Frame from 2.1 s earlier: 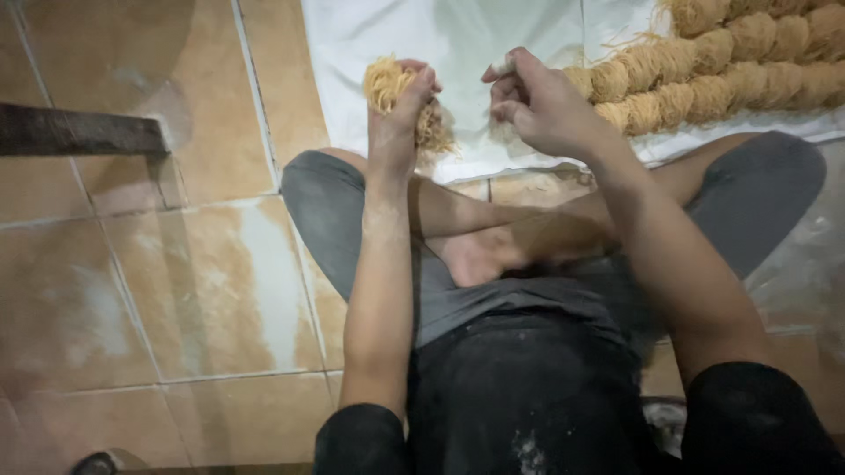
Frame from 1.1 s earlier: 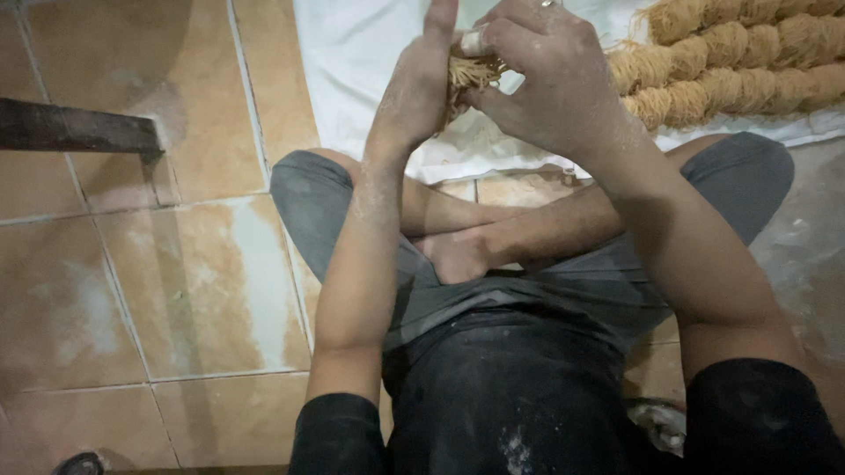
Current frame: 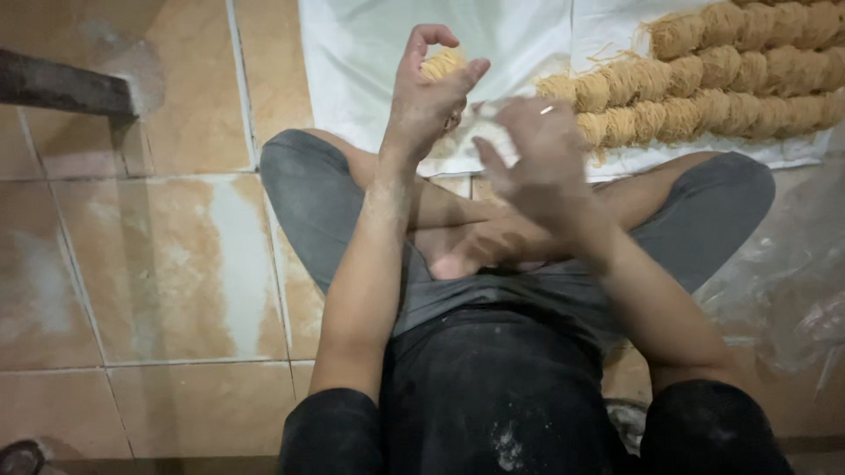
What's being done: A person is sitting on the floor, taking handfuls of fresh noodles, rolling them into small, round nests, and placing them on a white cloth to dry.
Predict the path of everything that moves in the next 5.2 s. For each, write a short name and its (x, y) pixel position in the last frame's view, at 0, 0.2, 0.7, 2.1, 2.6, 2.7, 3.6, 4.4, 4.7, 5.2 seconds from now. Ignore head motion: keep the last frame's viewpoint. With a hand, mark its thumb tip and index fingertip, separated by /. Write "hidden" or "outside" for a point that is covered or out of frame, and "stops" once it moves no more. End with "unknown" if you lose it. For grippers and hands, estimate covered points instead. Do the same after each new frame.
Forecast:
bunch of yellow noodles: (444, 71) (461, 100) (483, 126) (479, 140) (459, 114) (460, 115) (447, 97) (467, 150) (478, 136) (545, 38)
left hand: (484, 69)/(456, 57) (512, 96)/(492, 85) (472, 79)/(514, 102) (495, 100)/(499, 93) (455, 91)/(473, 107) (456, 91)/(478, 111) (424, 49)/(441, 82) (466, 103)/(485, 115) (486, 101)/(498, 113) (573, 23)/(555, 25)
right hand: (473, 150)/(479, 125) (482, 154)/(494, 98) (477, 152)/(492, 124) (483, 165)/(480, 122) (446, 140)/(464, 127) (448, 138)/(461, 135) (453, 113)/(460, 82) (463, 192)/(470, 137) (482, 153)/(488, 121) (562, 86)/(576, 72)

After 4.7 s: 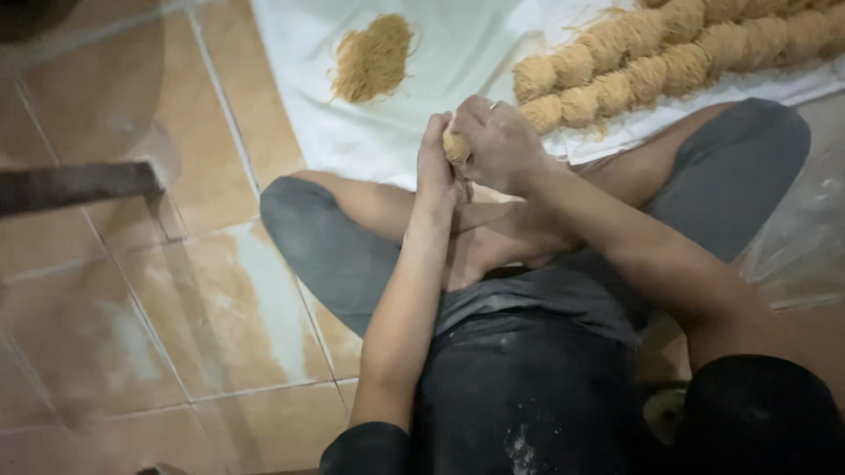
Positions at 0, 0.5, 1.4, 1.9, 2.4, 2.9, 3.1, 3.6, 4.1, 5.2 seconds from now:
bunch of yellow noodles: (457, 145) (506, 29) outside stops
bunch of yellow noodles: (372, 58) (372, 58) (372, 58) (372, 58) (383, 64) (427, 120) (433, 131) (439, 138) (428, 133) (416, 136)
left hand: (455, 110)/(472, 118) (527, 9)/(510, 15) outside (372, 149)/(362, 123) (381, 110)/(345, 48) (409, 142)/(416, 107) (389, 155)/(395, 123) (427, 159)/(415, 136) (416, 148)/(406, 139) (392, 151)/(390, 126)
right hand: (460, 164)/(456, 133) (513, 87)/(525, 68) (537, 62)/(548, 46) (477, 133)/(479, 106) (388, 77)/(381, 18) (424, 128)/(430, 114) (468, 142)/(468, 120) (453, 163)/(447, 129) (454, 166)/(434, 120) (415, 137)/(387, 111)

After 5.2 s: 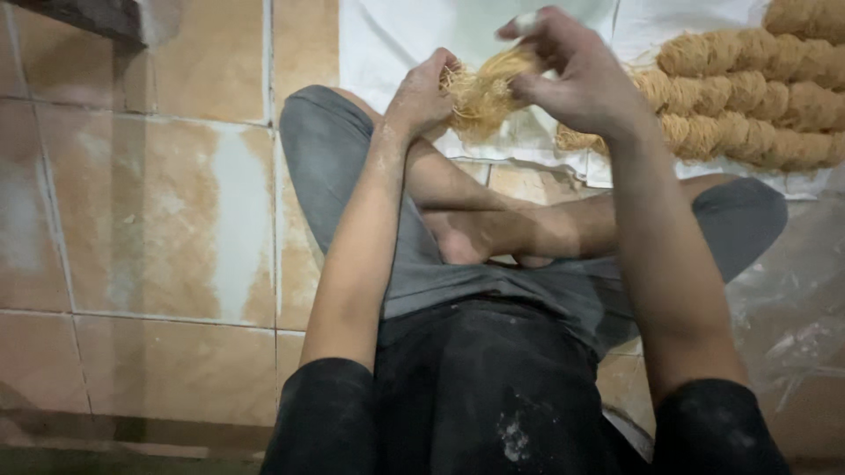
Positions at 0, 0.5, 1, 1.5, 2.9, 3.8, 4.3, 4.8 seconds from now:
bunch of yellow noodles: (483, 95) (492, 97) (504, 84) (519, 76) (474, 101) (540, 32) outside outside
left hand: (451, 101)/(461, 75) (452, 70)/(466, 61) (520, 44)/(539, 2) (546, 108)/outside (457, 108)/(443, 103) (545, 74)/outside (493, 125)/(486, 87) (558, 19)/outside
right hand: (518, 86)/(504, 48) (564, 77)/(541, 64) (514, 93)/(514, 81) (551, 79)/(511, 38) (481, 132)/(475, 94) (547, 61)/outside (643, 8)/outside (578, 1)/outside

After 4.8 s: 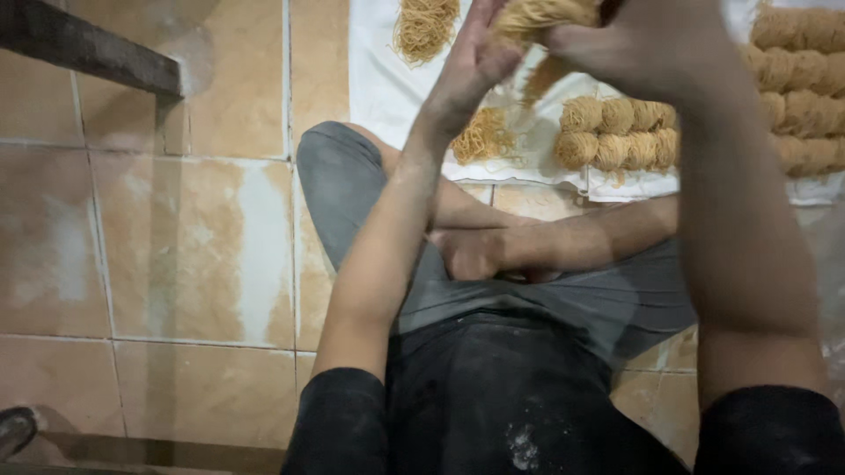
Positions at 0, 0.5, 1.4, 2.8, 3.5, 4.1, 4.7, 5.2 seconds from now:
bunch of yellow noodles: (544, 24) (488, 86) (433, 60) (491, 77) (473, 42) (455, 70) (464, 78) (515, 92)
left hand: (523, 57)/outside (502, 26)/(502, 58) (453, 39)/(444, 52) (505, 40)/(516, 25) (519, 39)/(514, 29) (497, 60)/(487, 50) (485, 66)/(479, 49) (537, 32)/(568, 45)
right hand: (543, 40)/(566, 29) (503, 72)/(501, 13) (434, 137)/(449, 134) (532, 96)/(494, 86) (530, 76)/(533, 60) (495, 138)/(490, 131) (492, 125)/(492, 97) (506, 121)/(496, 52)

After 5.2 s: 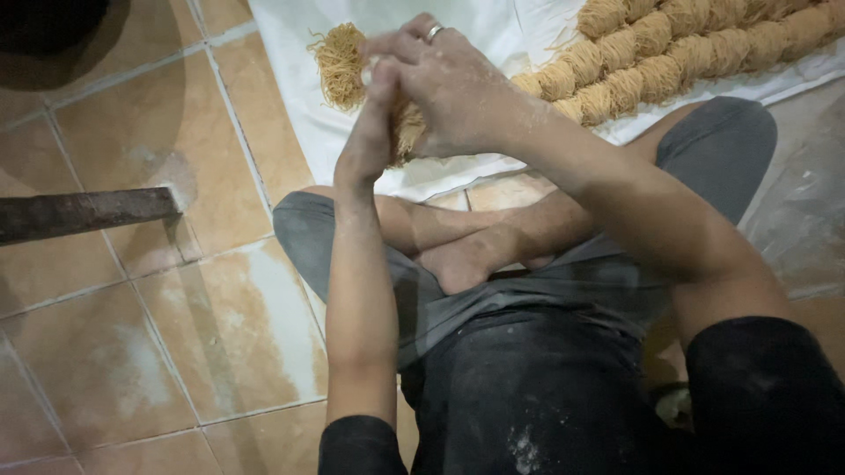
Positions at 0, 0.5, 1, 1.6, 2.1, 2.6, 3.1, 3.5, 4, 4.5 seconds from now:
bunch of yellow noodles: (407, 121) (426, 128) (413, 134) (378, 112) (412, 138) (389, 130) (397, 127) (417, 149) (421, 141) (420, 157)
left hand: (386, 73)/(439, 60) (411, 76)/(449, 60) (394, 89)/(404, 108) (398, 94)/(387, 99) (408, 103)/(422, 100) (355, 94)/(393, 122) (384, 96)/(403, 119) (416, 115)/(420, 111) (389, 113)/(412, 112) (414, 122)/(430, 133)
right hand: (417, 146)/(377, 93) (428, 147)/(413, 100) (413, 113)/(417, 121) (409, 165)/(402, 156) (420, 157)/(411, 123) (395, 139)/(397, 130) (410, 159)/(413, 156) (434, 159)/(428, 123) (431, 164)/(416, 137) (424, 181)/(425, 167)

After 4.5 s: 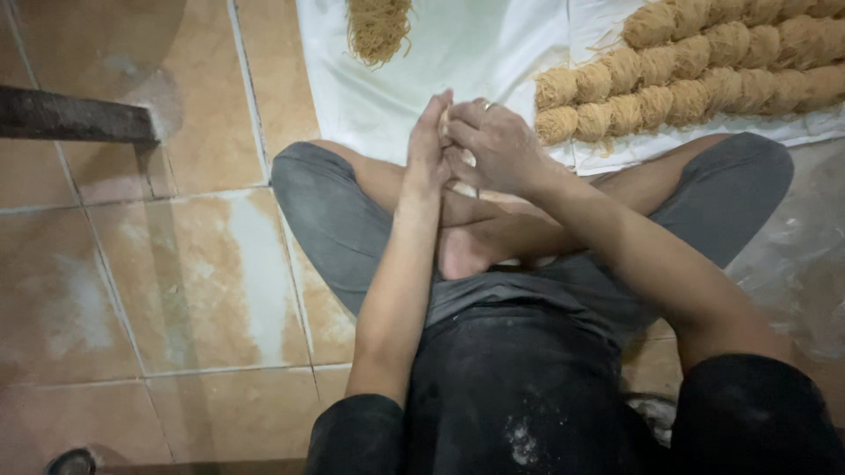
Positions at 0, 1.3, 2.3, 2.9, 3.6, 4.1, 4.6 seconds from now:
bunch of yellow noodles: (449, 135) (465, 154) (568, 56) (672, 4) (617, 31) stops
bunch of yellow noodles: hidden hidden hidden (468, 1) (468, 1) (468, 1) (458, 28)
left hand: (450, 96)/(462, 112) (460, 123)/(473, 135) (606, 34)/(583, 51) (676, 23)/outside (604, 43)/(630, 0) (403, 142)/(390, 132) (415, 149)/(393, 114)
right hand: (450, 161)/(454, 147) (459, 184)/(468, 143) (677, 10)/(692, 9) outside (693, 2)/outside (497, 78)/(500, 27) (442, 49)/(443, 9)

